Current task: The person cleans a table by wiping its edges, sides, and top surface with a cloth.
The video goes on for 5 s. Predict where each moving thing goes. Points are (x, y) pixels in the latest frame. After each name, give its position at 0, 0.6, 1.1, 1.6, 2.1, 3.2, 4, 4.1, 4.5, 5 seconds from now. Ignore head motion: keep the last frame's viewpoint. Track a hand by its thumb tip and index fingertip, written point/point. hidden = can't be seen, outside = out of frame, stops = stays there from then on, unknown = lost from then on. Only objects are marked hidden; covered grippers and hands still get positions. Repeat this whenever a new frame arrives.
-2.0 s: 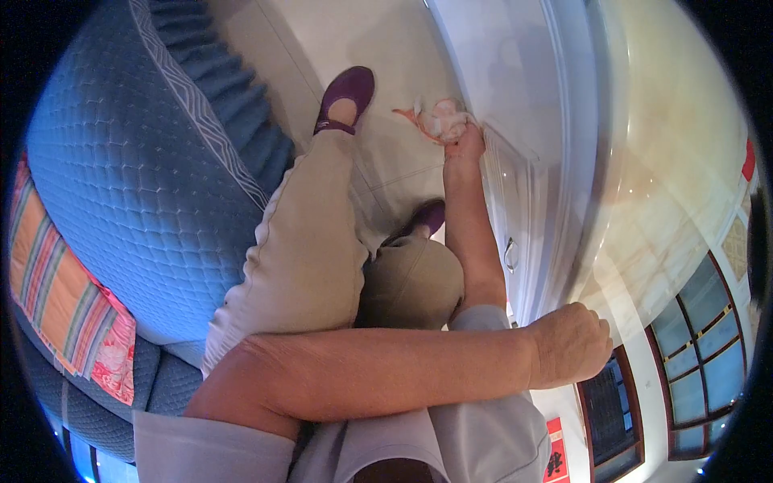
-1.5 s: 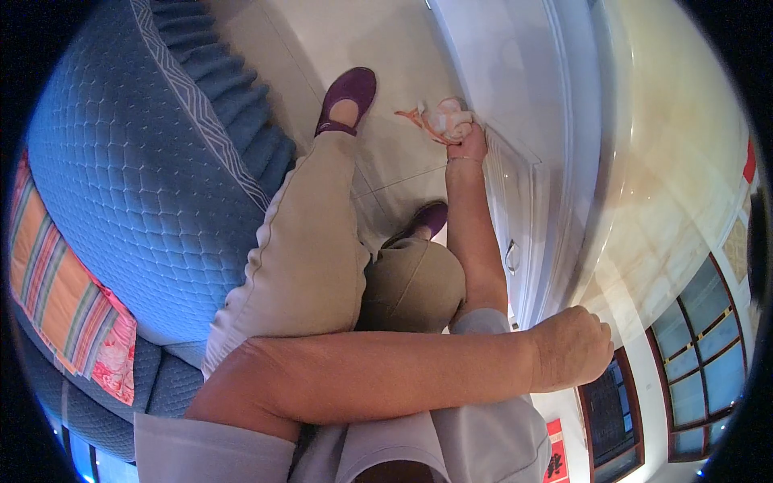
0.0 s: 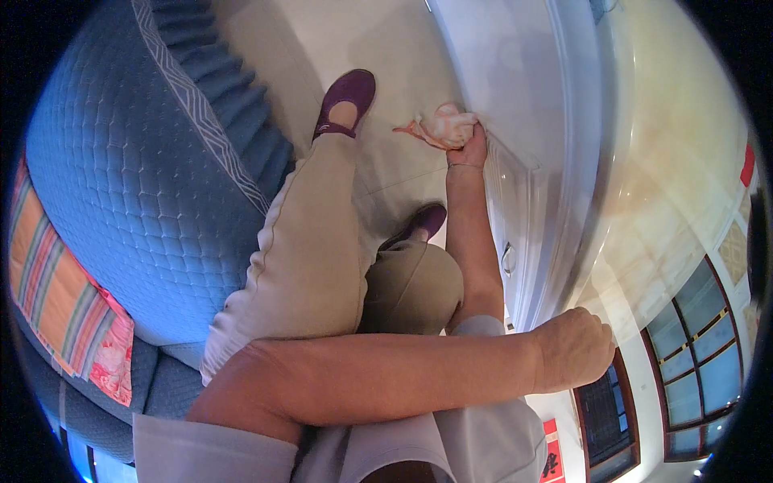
pink and white cloth with orange trim: (443, 127) (447, 122) (450, 104) (458, 149) (471, 162) (497, 277) (487, 226) (492, 242) (495, 227) (511, 196)
left hand: (580, 358)/(582, 349) (580, 356)/(581, 347) (580, 355)/(582, 345) (580, 355)/(582, 345) (584, 353)/(585, 345) (641, 302)/(635, 298) (596, 345)/(594, 336) (576, 359)/(573, 352) (565, 363)/(562, 358) (604, 319)/(608, 311)
right hand: (472, 119)/(466, 113) (471, 116)/(466, 110) (478, 101)/(471, 94) (485, 151)/(480, 141) (502, 185)/(499, 169) (518, 288)/(518, 275) (512, 240)/(513, 230) (505, 244)/(507, 235) (492, 244)/(500, 237) (550, 257)/(549, 234)

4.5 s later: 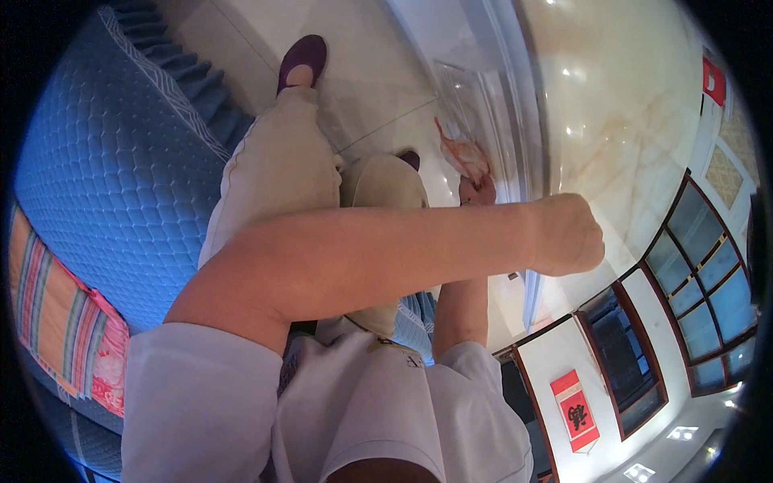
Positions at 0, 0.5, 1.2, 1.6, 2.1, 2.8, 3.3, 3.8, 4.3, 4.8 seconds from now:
pink and white cloth with orange trim: (465, 157) (462, 100) (476, 210) (449, 145) (495, 233) (470, 211) (477, 199) (491, 175) (491, 193) (492, 209)
left hand: (566, 250)/(562, 245) (590, 183)/(591, 175) (604, 166)/(625, 171) (604, 165)/(625, 169) (605, 165)/(623, 168) (607, 158)/(618, 157) (611, 167)/(622, 161) (611, 174)/(628, 171) (601, 168)/(617, 157) (591, 145)/(608, 142)
right hand: (465, 174)/(473, 167) (519, 153)/(512, 132) (500, 216)/(496, 204) (482, 168)/(481, 154) (508, 239)/(518, 236) (500, 224)/(497, 215) (466, 144)/(463, 130) (499, 188)/(513, 182) (502, 154)/(506, 150) (506, 209)/(518, 204)

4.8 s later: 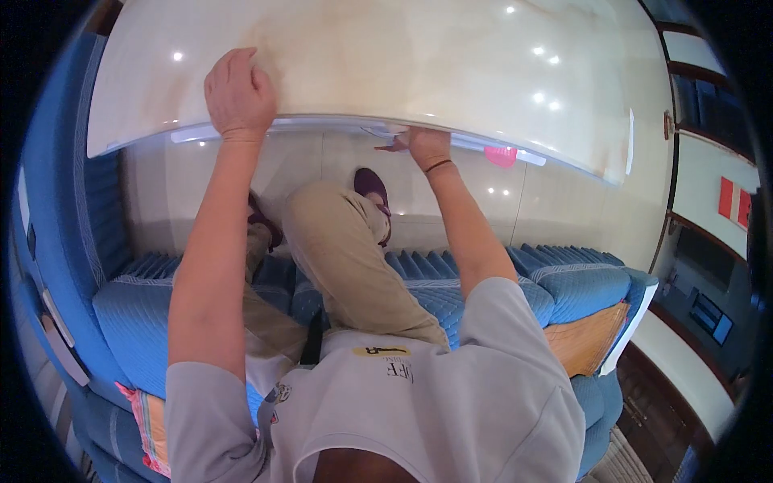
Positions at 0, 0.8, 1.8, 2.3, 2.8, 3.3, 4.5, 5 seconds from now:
pink and white cloth with orange trim: (396, 141) (488, 191) (262, 105) (476, 95) (602, 149) (595, 77) stops
small wooden stool with white cushion: (629, 141) (629, 141) (629, 141) (629, 141) (629, 141) (629, 141) (629, 141) (611, 129)
left hand: (253, 69)/(253, 51) (234, 82)/(220, 61) (203, 217)/(186, 203) (439, 30)/(438, 4) (490, 70)/(486, 45) (489, 70)/(483, 43) (602, 86)/(596, 65) (594, 85)/(589, 64)
right hand: (405, 127)/(409, 112) (524, 175)/(524, 178) (283, 118)/(278, 96) (493, 117)/(489, 95) (607, 161)/(608, 145) (594, 75)/(600, 62) (637, 115)/(638, 100) (601, 99)/(599, 87)

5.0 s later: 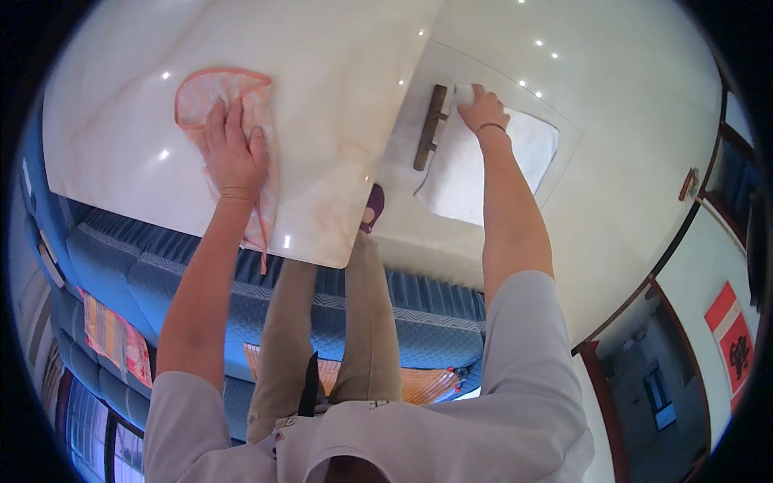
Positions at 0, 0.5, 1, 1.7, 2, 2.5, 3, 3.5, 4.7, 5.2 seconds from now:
pink and white cloth with orange trim: (227, 133) (227, 123) (226, 111) (205, 130) (245, 162) (314, 132) outside outside (285, 199) (336, 93)
small wooden stool with white cushion: (478, 159) (488, 202) (462, 195) stops
left hand: (257, 127)/(237, 99) (263, 129)/(240, 97) (261, 126)/(243, 97) (265, 110)/(238, 101) (297, 146)/(265, 141) (374, 479)/(347, 479) (398, 394)/(387, 389) (372, 356)/(369, 349) (361, 441)/(372, 421) outside
right hand: (462, 107)/(474, 86) (491, 150)/(510, 138) (333, 13)/outside (204, 129)/(188, 136) (236, 154)/(216, 148) (308, 109)/(275, 102) outside outside (285, 227)/(239, 214) (339, 130)/(296, 95)

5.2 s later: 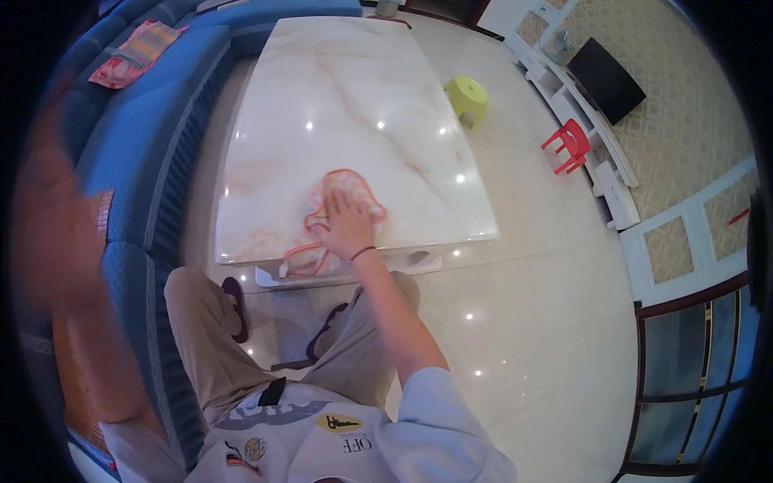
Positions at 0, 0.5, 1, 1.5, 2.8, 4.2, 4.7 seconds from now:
pink and white cloth with orange trim: (336, 217) (445, 218) (432, 165) (313, 131) (382, 104) (250, 129) (292, 91)
right hand: (315, 226)/(329, 196) (446, 205)/(470, 196) (432, 150)/(456, 146) (304, 120)/(322, 104) (383, 93)/(399, 86) (233, 134)/(240, 112) (290, 82)/(303, 71)

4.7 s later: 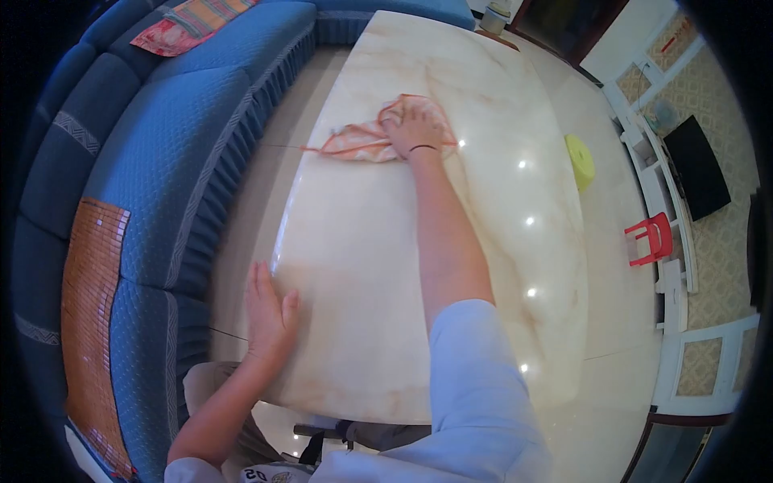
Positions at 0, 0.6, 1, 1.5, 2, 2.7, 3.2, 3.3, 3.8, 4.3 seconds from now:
pink and white cloth with orange trim: (389, 133) (540, 215) (544, 288) (444, 207) (321, 179) (436, 238) (520, 315) (503, 322) (341, 253) (395, 166)
right hand: (389, 120)/(409, 105) (545, 205)/(563, 201) (547, 281)/(567, 278) (440, 194)/(471, 180) (297, 179)/(323, 150) (437, 231)/(465, 207) (521, 315)/(545, 305) (504, 320)/(532, 309) (315, 264)/(327, 224) (394, 152)/(414, 133)

